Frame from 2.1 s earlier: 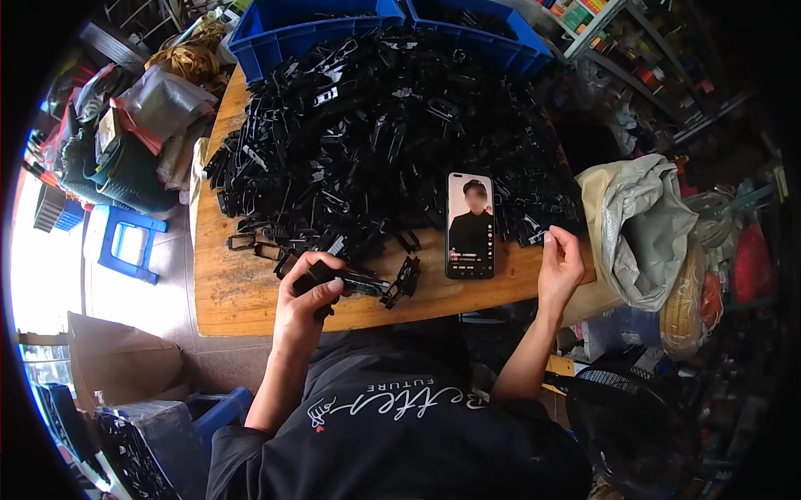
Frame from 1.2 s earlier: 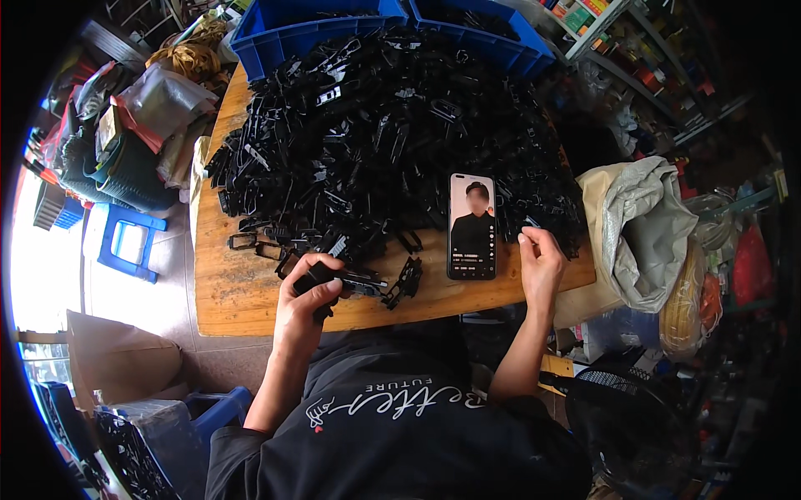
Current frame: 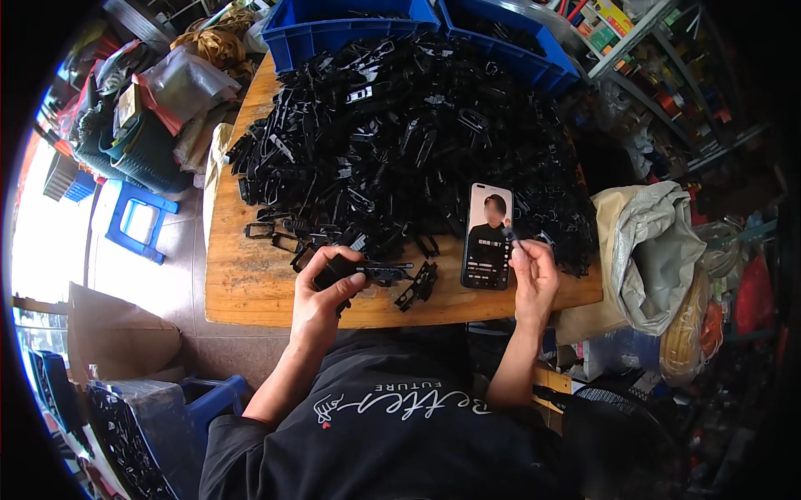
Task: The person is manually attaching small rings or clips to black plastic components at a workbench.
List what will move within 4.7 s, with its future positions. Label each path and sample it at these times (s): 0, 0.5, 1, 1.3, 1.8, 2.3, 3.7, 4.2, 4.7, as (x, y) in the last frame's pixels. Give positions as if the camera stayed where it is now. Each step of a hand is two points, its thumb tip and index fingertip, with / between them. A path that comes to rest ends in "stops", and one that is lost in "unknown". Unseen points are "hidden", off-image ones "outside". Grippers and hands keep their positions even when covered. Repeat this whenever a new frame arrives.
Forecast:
black plastic clip body: (348, 269) (367, 266) (360, 265) (328, 261) (311, 257) (314, 248) (331, 255) (455, 106) (532, 33)
small black metal clip: (512, 236) (410, 259) hidden hidden hidden hidden hidden hidden hidden
black plastic loop frame: hidden hidden hidden hidden (408, 167) (397, 218) (364, 266) hidden hidden
left hand: (360, 279)/(355, 260) (382, 273)/(374, 252) (384, 277)/(369, 251) (352, 266)/(342, 245) (333, 258)/(327, 241) (326, 247)/(322, 229) (346, 256)/(334, 231) (455, 267)/(422, 191) (357, 241)/(339, 203)
right hand: (515, 251)/(517, 245) (418, 265)/(427, 254) (401, 267)/(416, 234) (411, 190)/(417, 176) (397, 168)/(406, 160) (398, 222)/(390, 192) (369, 287)/(368, 256) (432, 236)/(381, 217) (550, 24)/(520, 12)

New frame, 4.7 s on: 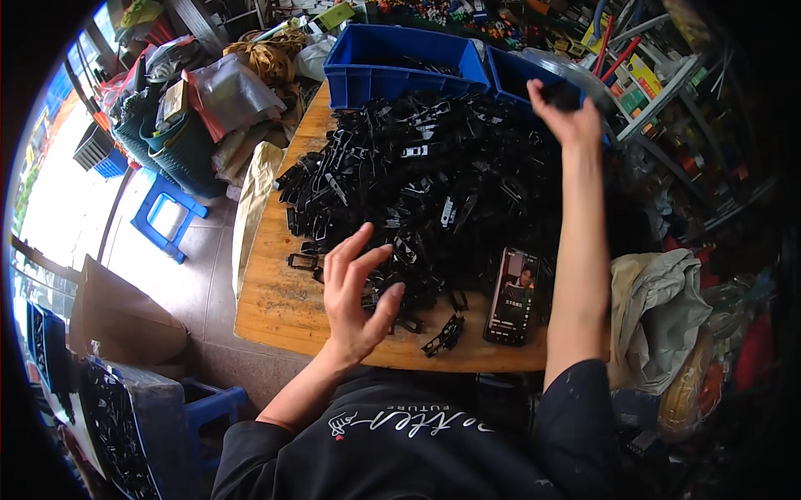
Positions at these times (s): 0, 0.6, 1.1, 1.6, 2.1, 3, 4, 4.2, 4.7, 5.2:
small black metal clip: (434, 345) (444, 328) (442, 318) (442, 328) (439, 331) (447, 330) (439, 329) stops
small black metal clip: (451, 329) (451, 317) (453, 319) (454, 320) (451, 324) (460, 322) (448, 314) (444, 315) stops
left hand: (395, 285)/(383, 248) (432, 350)/(445, 328) (426, 343)/(439, 323) (423, 337)/(423, 331) (423, 338)/(421, 332) (436, 341)/(435, 324) (427, 325)/(438, 314) (428, 329)/(434, 313) (435, 339)/(433, 328) (437, 343)/(433, 308)
right hand: (579, 89)/(553, 75) (472, 323)/(475, 307) (439, 327)/(449, 314) (451, 334)/(463, 327) (459, 328)/(463, 324) (473, 327)/(472, 307) (464, 330)/(474, 305) (442, 337)/(458, 315) (444, 335)/(446, 316) (449, 331)/(451, 319)

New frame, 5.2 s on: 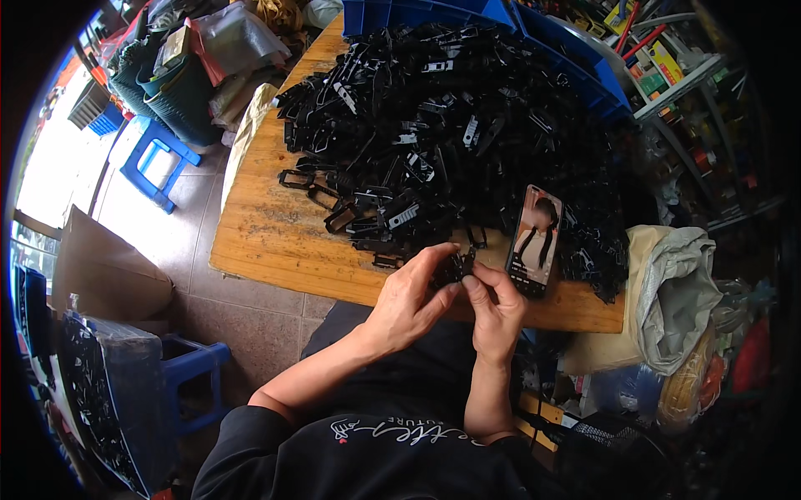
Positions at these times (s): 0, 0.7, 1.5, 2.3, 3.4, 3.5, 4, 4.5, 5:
small black metal clip: (456, 267) (472, 271) (476, 268) (505, 263) (470, 286) (470, 290) (487, 273) (468, 268) (469, 267)
small black metal clip: (463, 260) (482, 256) (489, 255) (512, 245) (467, 252) (466, 257) (442, 250) (442, 271) (434, 295)
left hand: (454, 289)/(452, 246) (453, 288)/(454, 263) (447, 287)/(456, 280) (440, 288)/(446, 282) (466, 271)/(467, 227) (465, 276)/(469, 233) (445, 268)/(442, 224) (441, 281)/(445, 238) (419, 280)/(428, 274)
right hand: (468, 278)/(470, 264) (492, 273)/(490, 253) (492, 277)/(510, 242) (523, 264)/(529, 233) (489, 285)/(487, 258) (481, 290)/(480, 263) (487, 280)/(494, 256) (469, 282)/(479, 262) (441, 309)/(447, 290)

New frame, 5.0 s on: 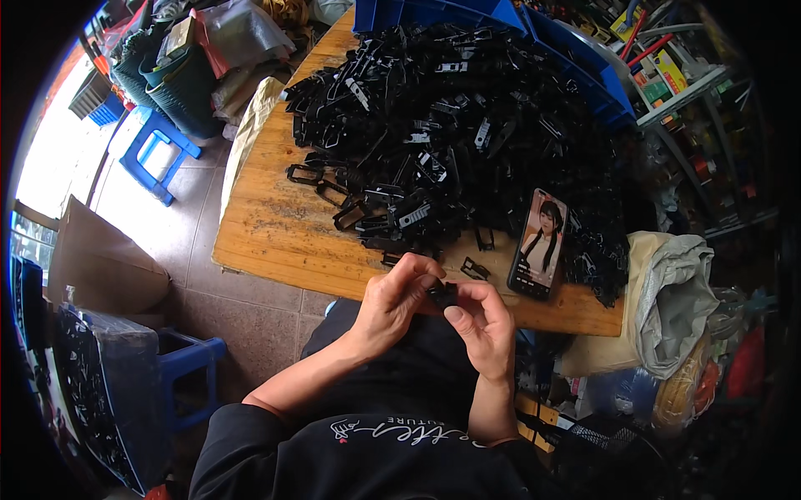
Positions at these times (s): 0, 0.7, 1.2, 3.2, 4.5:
small black metal clip: (442, 295) (447, 294) (445, 283) (462, 282) (455, 277)
small black metal clip: hidden (432, 292) hidden (422, 276) (422, 276)
black plastic clip body: hidden hidden hidden (349, 110) (431, 278)
left hand: (428, 280)/(437, 274) (422, 291)/(425, 277) (426, 297)/(438, 267) (365, 123)/(355, 101) (432, 294)/(444, 253)
right hand: (450, 309)/(455, 291) (451, 309)/(459, 289) (445, 299)/(452, 278) (493, 300)/(499, 288) (468, 287)/(477, 272)

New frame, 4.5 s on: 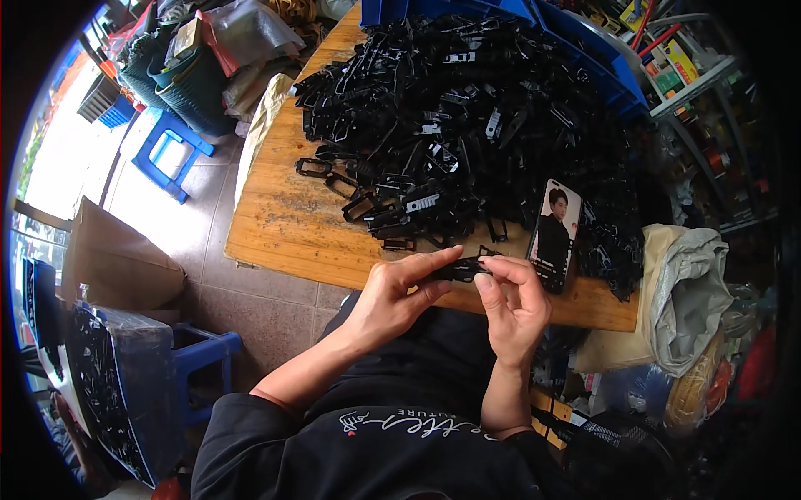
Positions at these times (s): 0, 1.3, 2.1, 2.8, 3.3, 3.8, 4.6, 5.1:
black plastic clip body: (443, 270) (452, 257) (423, 255) (412, 238) hidden hidden hidden hidden
black plastic loop frame: hidden (466, 282) (451, 277) (427, 260) hidden hidden hidden hidden
black plastic clip body: hidden hidden hidden hidden hidden (368, 190) (435, 261) (413, 247)
left hand: (444, 286)/(456, 245) (444, 281)/(459, 238) (432, 271)/(431, 243) (404, 227)/(415, 217) (376, 159)/(385, 146) (366, 185)/(379, 173) (445, 272)/(455, 248) (428, 253)/(431, 228)
right hand: (480, 279)/(489, 263) (477, 284)/(459, 275) (499, 277)/(495, 243) (422, 296)/(442, 254) (526, 283)/(528, 275) (488, 267)/(491, 248) (496, 265)/(506, 253) (518, 202)/(532, 176)

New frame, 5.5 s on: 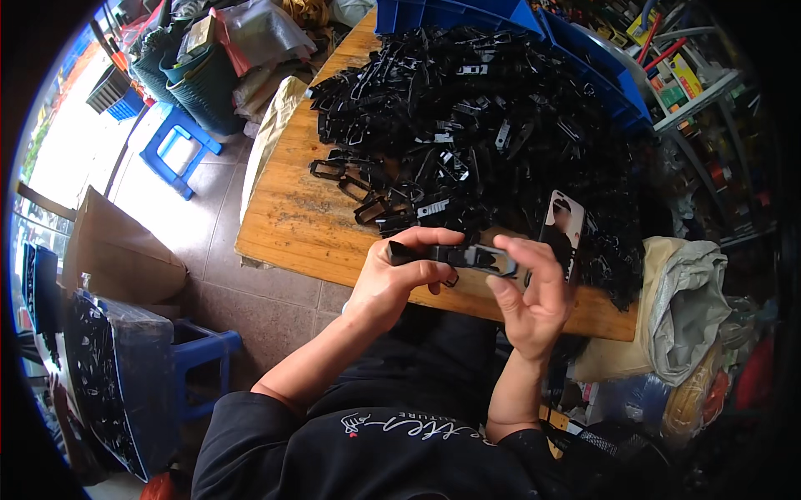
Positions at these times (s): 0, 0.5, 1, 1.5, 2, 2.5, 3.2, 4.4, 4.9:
small black metal clip: (445, 274) (445, 274) (445, 274) (445, 274) (464, 287) (486, 278) (468, 275) hidden hidden
black plastic clip body: (432, 255) (426, 265) (379, 179) hidden hidden hidden hidden hidden hidden
black plastic loop frame: (492, 260) (470, 273) (395, 188) hidden hidden hidden hidden hidden hidden
black plastic clip body: hidden hidden hidden hidden (371, 207) (432, 262) (432, 274) stops
left hand: (443, 271)/(452, 239) (455, 281)/(454, 251) (387, 150)/(382, 149) (407, 131)/(433, 105) (394, 225)/(380, 190) (444, 281)/(434, 254) (446, 284)/(441, 265) (444, 291)/(452, 263) (449, 293)/(454, 266)
right hand: (489, 278)/(512, 243) (465, 294)/(484, 257) (431, 295)/(456, 248) (464, 289)/(474, 275) (459, 299)/(472, 278) (498, 289)/(496, 279) (470, 276)/(489, 248) (470, 304)/(496, 275) (470, 304)/(495, 276)

